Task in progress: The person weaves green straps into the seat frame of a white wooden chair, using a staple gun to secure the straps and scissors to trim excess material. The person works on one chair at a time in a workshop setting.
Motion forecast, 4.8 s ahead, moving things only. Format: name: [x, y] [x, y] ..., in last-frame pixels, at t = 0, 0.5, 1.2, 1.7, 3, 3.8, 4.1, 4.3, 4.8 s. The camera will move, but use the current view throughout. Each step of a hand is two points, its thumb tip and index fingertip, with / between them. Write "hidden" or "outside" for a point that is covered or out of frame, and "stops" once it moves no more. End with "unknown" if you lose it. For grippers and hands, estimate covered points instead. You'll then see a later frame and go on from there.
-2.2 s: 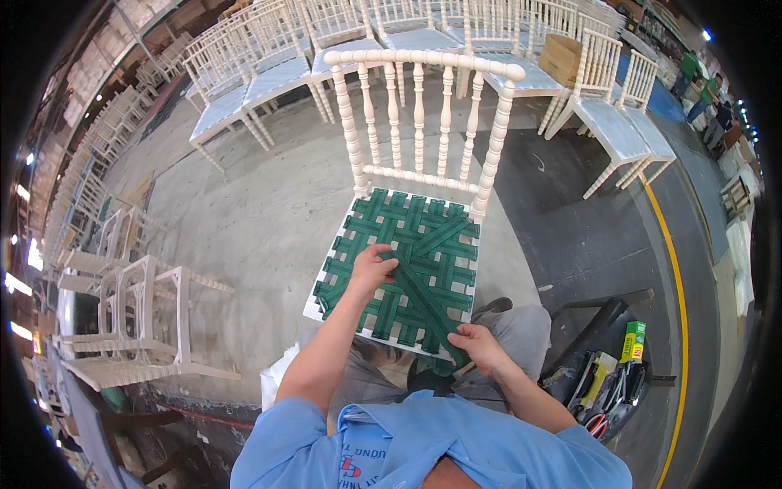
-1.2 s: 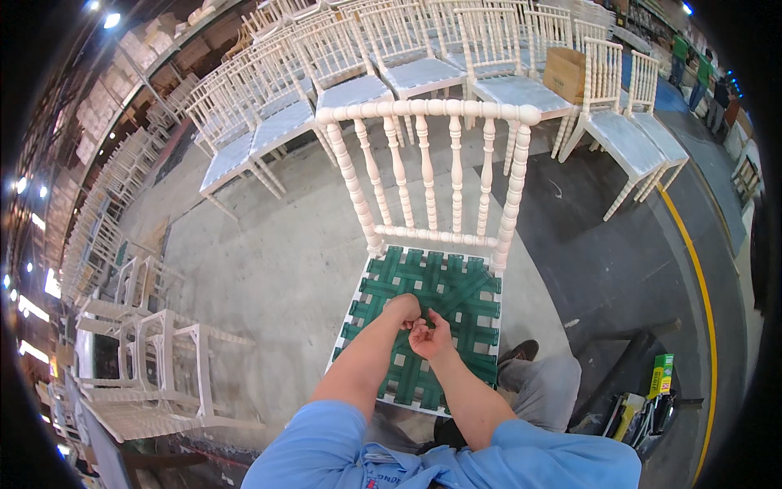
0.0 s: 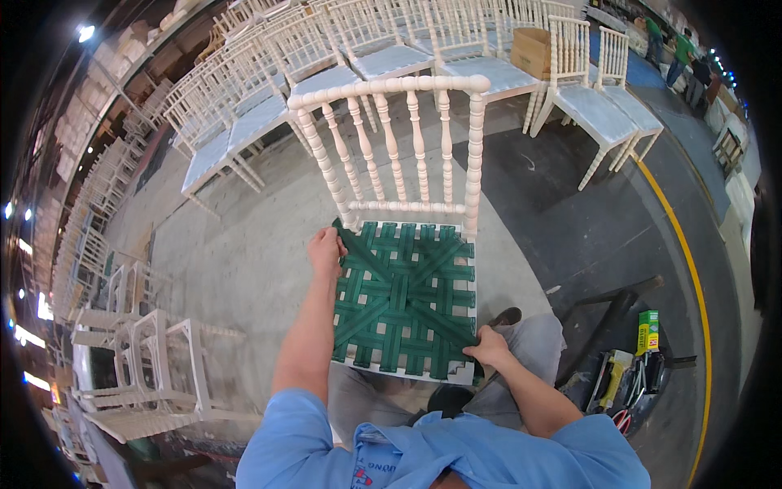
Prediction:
green webbing strap: [413, 303] [406, 304] [394, 315] [417, 307] [423, 324] [419, 327] [418, 333] [416, 331] [413, 329]
left hand: [334, 227]/[340, 230] [311, 222]/[316, 222] [354, 290]/[355, 284] [364, 237]/[364, 234] [367, 246]/[368, 245] [364, 273]/[370, 275] [368, 281]/[372, 285] [366, 288]/[370, 290] [375, 287]/[368, 278]
right hand: [463, 352]/[477, 332] [468, 354]/[475, 334] [395, 288]/[396, 266] [466, 363]/[478, 353] [477, 380]/[476, 387] [464, 360]/[474, 352] [392, 288]/[391, 277] [383, 287]/[379, 277] [384, 279]/[381, 276]

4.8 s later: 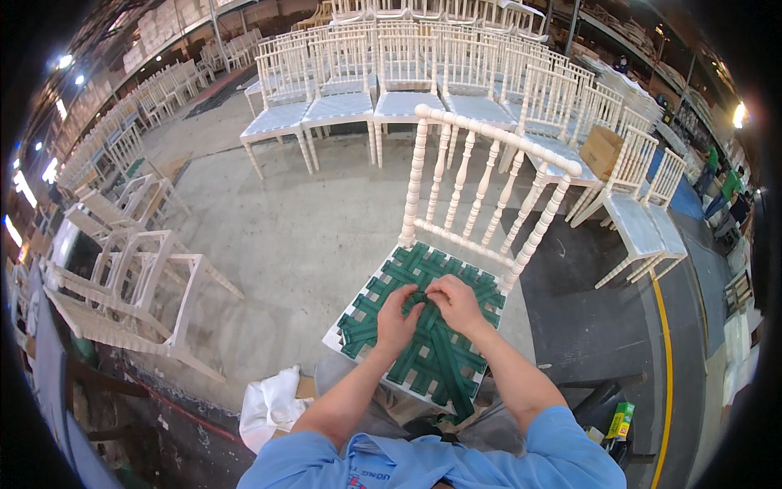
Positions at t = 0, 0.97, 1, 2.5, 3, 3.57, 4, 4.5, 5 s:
green webbing strap: [440, 348] [425, 334] [426, 334] [432, 335] [437, 330] [438, 326] stops
yellow pneumatic staple gun: [594, 436] hidden hidden [592, 405] [434, 240] [417, 243] [416, 244] [413, 244] [421, 248]
left hand: [419, 300]/[416, 289] [404, 273]/[401, 259] [404, 275]/[401, 260] [409, 268]/[403, 251] [410, 268]/[405, 251] [411, 269]/[406, 250] [405, 266]/[406, 258] stops
right hand: [432, 295]/[431, 292] [407, 256]/[406, 255] [406, 257]/[406, 256] [587, 422]/[603, 402] [431, 243]/[434, 246] [409, 242]/[415, 245] [407, 243]/[412, 248] [404, 243]/[409, 247] [409, 246]/[416, 249]

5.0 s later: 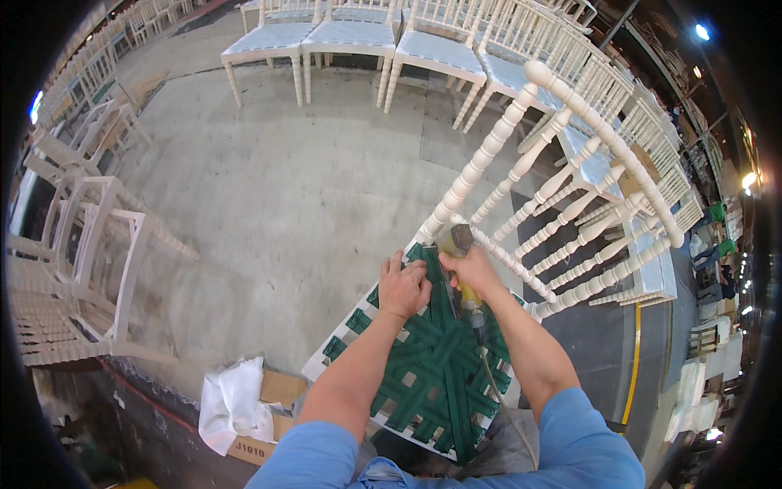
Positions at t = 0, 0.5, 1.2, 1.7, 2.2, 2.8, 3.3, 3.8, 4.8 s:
white wooden chair with green woven seat: [455, 300] [455, 300] [455, 300] [470, 276] [467, 249] [469, 268] [458, 268] [466, 264] [477, 276]
green webbing strap: [450, 355] [451, 361] [448, 346] [448, 346] [447, 343] [453, 398] [434, 363] [441, 339] [438, 348]
yellow pneumatic staple gun: [462, 269] [559, 352] outside [556, 488] stops
left hand: [425, 278]/[425, 270] [429, 269]/[429, 252] [411, 379]/[416, 390] [419, 397]/[419, 394] [404, 358]/[399, 353] [451, 399]/[463, 407] [445, 417]/[458, 429] [392, 346]/[385, 342] [392, 352]/[385, 351]
right hand: [441, 255]/[447, 258] [554, 337]/[552, 331] [572, 477]/[564, 477] [591, 469]/[593, 467] [435, 403]/[440, 407] [446, 486]/[449, 482] [431, 361]/[417, 372] [442, 374]/[434, 384] [434, 425]/[427, 437]

